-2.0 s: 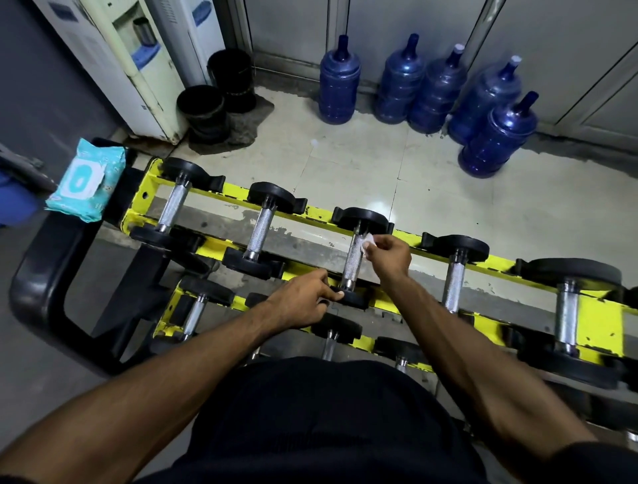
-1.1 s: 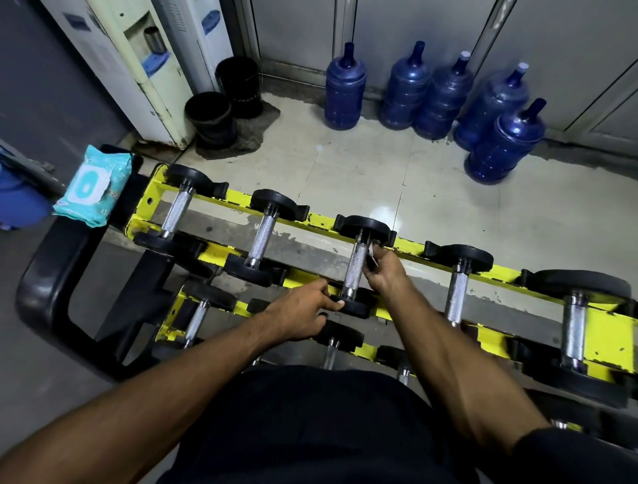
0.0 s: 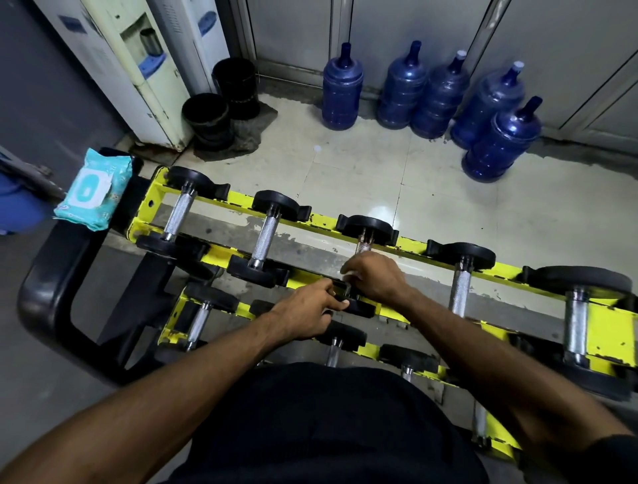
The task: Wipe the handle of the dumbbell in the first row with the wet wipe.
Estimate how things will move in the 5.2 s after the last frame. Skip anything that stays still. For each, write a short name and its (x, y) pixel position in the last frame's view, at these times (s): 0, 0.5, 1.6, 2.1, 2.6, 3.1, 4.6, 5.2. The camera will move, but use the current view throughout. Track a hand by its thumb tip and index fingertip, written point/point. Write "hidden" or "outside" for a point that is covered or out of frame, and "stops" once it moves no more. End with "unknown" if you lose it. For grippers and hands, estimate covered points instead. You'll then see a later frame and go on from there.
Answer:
white wet wipe: hidden hidden (373, 259) hidden hidden hidden (370, 259) (365, 320)
left hand: (334, 310)/(350, 298) (334, 311)/(350, 297) (335, 310)/(349, 299) (330, 315)/(351, 297) (328, 316)/(350, 297) (332, 315)/(350, 296) (332, 322)/(348, 296) (366, 340)/(358, 299)
right hand: (346, 275)/(342, 267) (360, 252)/(353, 252) (370, 264)/(373, 261) (360, 250)/(353, 251) (361, 265)/(358, 261) (357, 272)/(356, 264) (371, 266)/(373, 255) (372, 326)/(372, 315)

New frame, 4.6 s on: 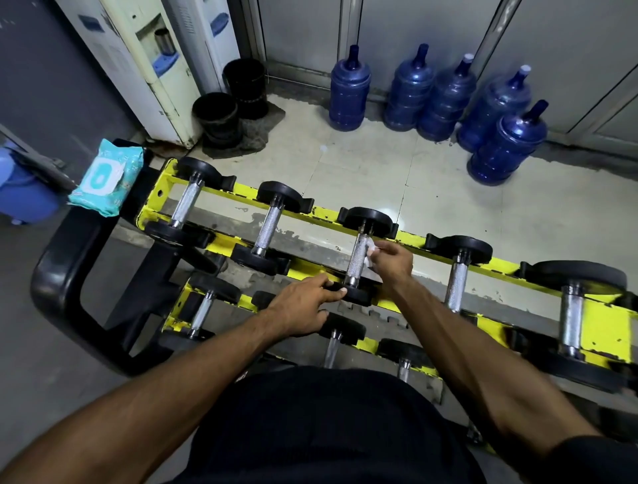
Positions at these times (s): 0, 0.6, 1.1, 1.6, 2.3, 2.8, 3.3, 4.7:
white wet wipe: (370, 250) (362, 304) (392, 391) (445, 356) (466, 313) (462, 313) (459, 314) (455, 310)
left hand: (330, 308)/(347, 284) (362, 323)/(355, 285) (386, 390)/(389, 390) (441, 364)/(434, 353) (453, 365)/(453, 321) (437, 353)/(451, 323) (439, 338)/(458, 320) (446, 336)/(462, 319)
right hand: (370, 256)/(372, 246) (368, 311)/(368, 300) (400, 399)/(392, 385) (449, 369)/(443, 353) (468, 319)/(467, 310) (435, 309)/(436, 304) (465, 317)/(468, 319) (462, 316)/(456, 308)

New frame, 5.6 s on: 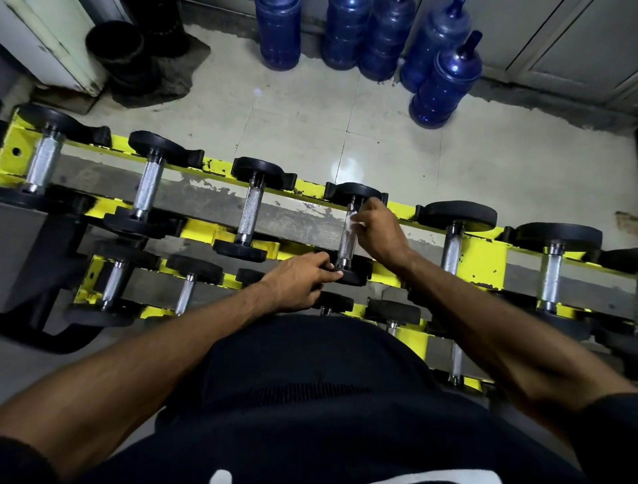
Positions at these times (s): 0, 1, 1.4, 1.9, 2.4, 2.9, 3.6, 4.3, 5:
white wet wipe: (353, 221) (353, 232) (353, 237) (360, 224) (356, 221) (360, 229) (366, 224) (365, 224) (351, 206)
right hand: (356, 226)/(353, 223) (343, 229)/(338, 226) (363, 234)/(364, 224) (365, 223)/(364, 214) (361, 217)/(362, 212) (361, 238)/(359, 232) (363, 238)/(360, 229) (361, 235)/(364, 226) (354, 211)/(352, 207)

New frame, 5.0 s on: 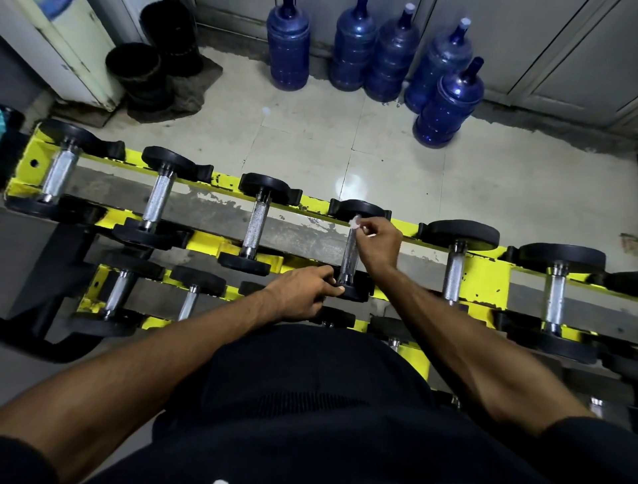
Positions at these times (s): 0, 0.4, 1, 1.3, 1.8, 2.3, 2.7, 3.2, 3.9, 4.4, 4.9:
white wet wipe: (355, 223) (354, 231) (353, 245) (353, 252) (370, 241) (362, 266) hidden hidden (374, 242) (367, 253) (360, 233)
right hand: (358, 228)/(356, 224) (342, 252)/(334, 250) (348, 241)/(340, 237) (350, 256)/(346, 251) (366, 252)/(368, 244) (363, 276)/(363, 277) (348, 249)/(345, 246) (351, 246)/(347, 242) (376, 249)/(373, 245) (362, 250)/(366, 252) (355, 235)/(359, 237)

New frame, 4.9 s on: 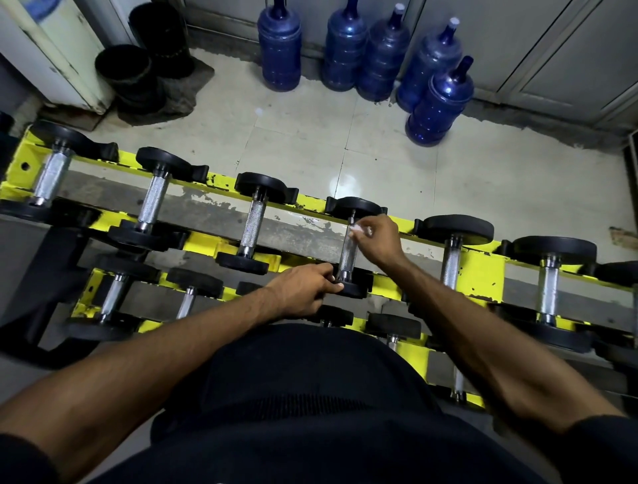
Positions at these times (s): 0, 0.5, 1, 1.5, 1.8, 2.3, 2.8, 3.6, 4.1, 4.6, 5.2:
white wet wipe: (357, 230) (353, 236) (350, 242) (346, 249) (360, 253) (363, 264) (362, 263) (360, 260) (378, 269) (397, 279) (474, 299)
left hand: (330, 293)/(348, 278) (330, 294)/(349, 279) (330, 294)/(349, 279) (329, 294)/(348, 280) (329, 294)/(348, 278) (332, 291)/(348, 280) (332, 290)/(348, 280) (325, 300)/(345, 279) (323, 306)/(343, 281) (358, 296)/(369, 275) (475, 308)/(464, 290)
right hand: (352, 232)/(356, 234) (347, 239)/(342, 234) (344, 245)/(334, 241) (346, 248)/(341, 243) (355, 257)/(361, 257) (361, 262)/(363, 261) (341, 262)/(334, 258) (359, 263)/(362, 263) (325, 270)/(323, 269) (396, 278)/(398, 276) (473, 295)/(476, 292)

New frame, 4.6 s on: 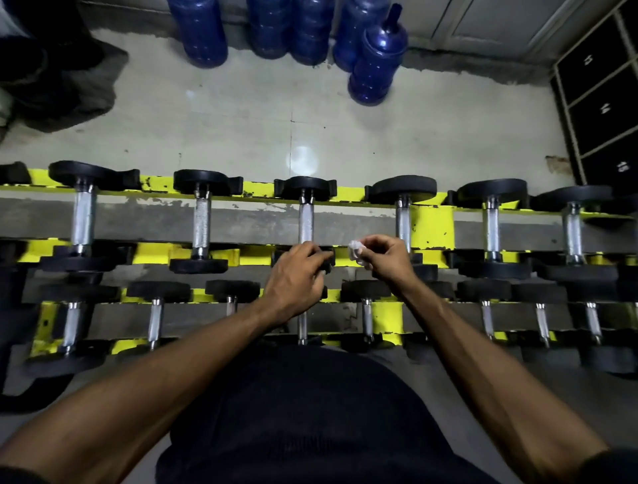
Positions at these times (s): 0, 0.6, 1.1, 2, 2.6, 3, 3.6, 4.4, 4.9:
white wet wipe: (356, 250) (427, 255) (431, 251) (404, 258) (417, 256) (419, 254) hidden hidden (415, 244)
left hand: (321, 274)/(328, 252) (429, 262)/(417, 248) (422, 252)/(424, 246) (408, 273)/(403, 270) (410, 271)/(404, 269) (410, 271)/(405, 269) (413, 271)/(404, 268) (410, 281)/(405, 267) (410, 281)/(403, 265)
right hand: (355, 249)/(357, 246) (426, 251)/(428, 248) (432, 254)/(434, 245) (415, 256)/(414, 253) (426, 259)/(422, 255) (424, 263)/(429, 259) (399, 253)/(398, 250) (399, 253)/(399, 251) (415, 252)/(416, 252)

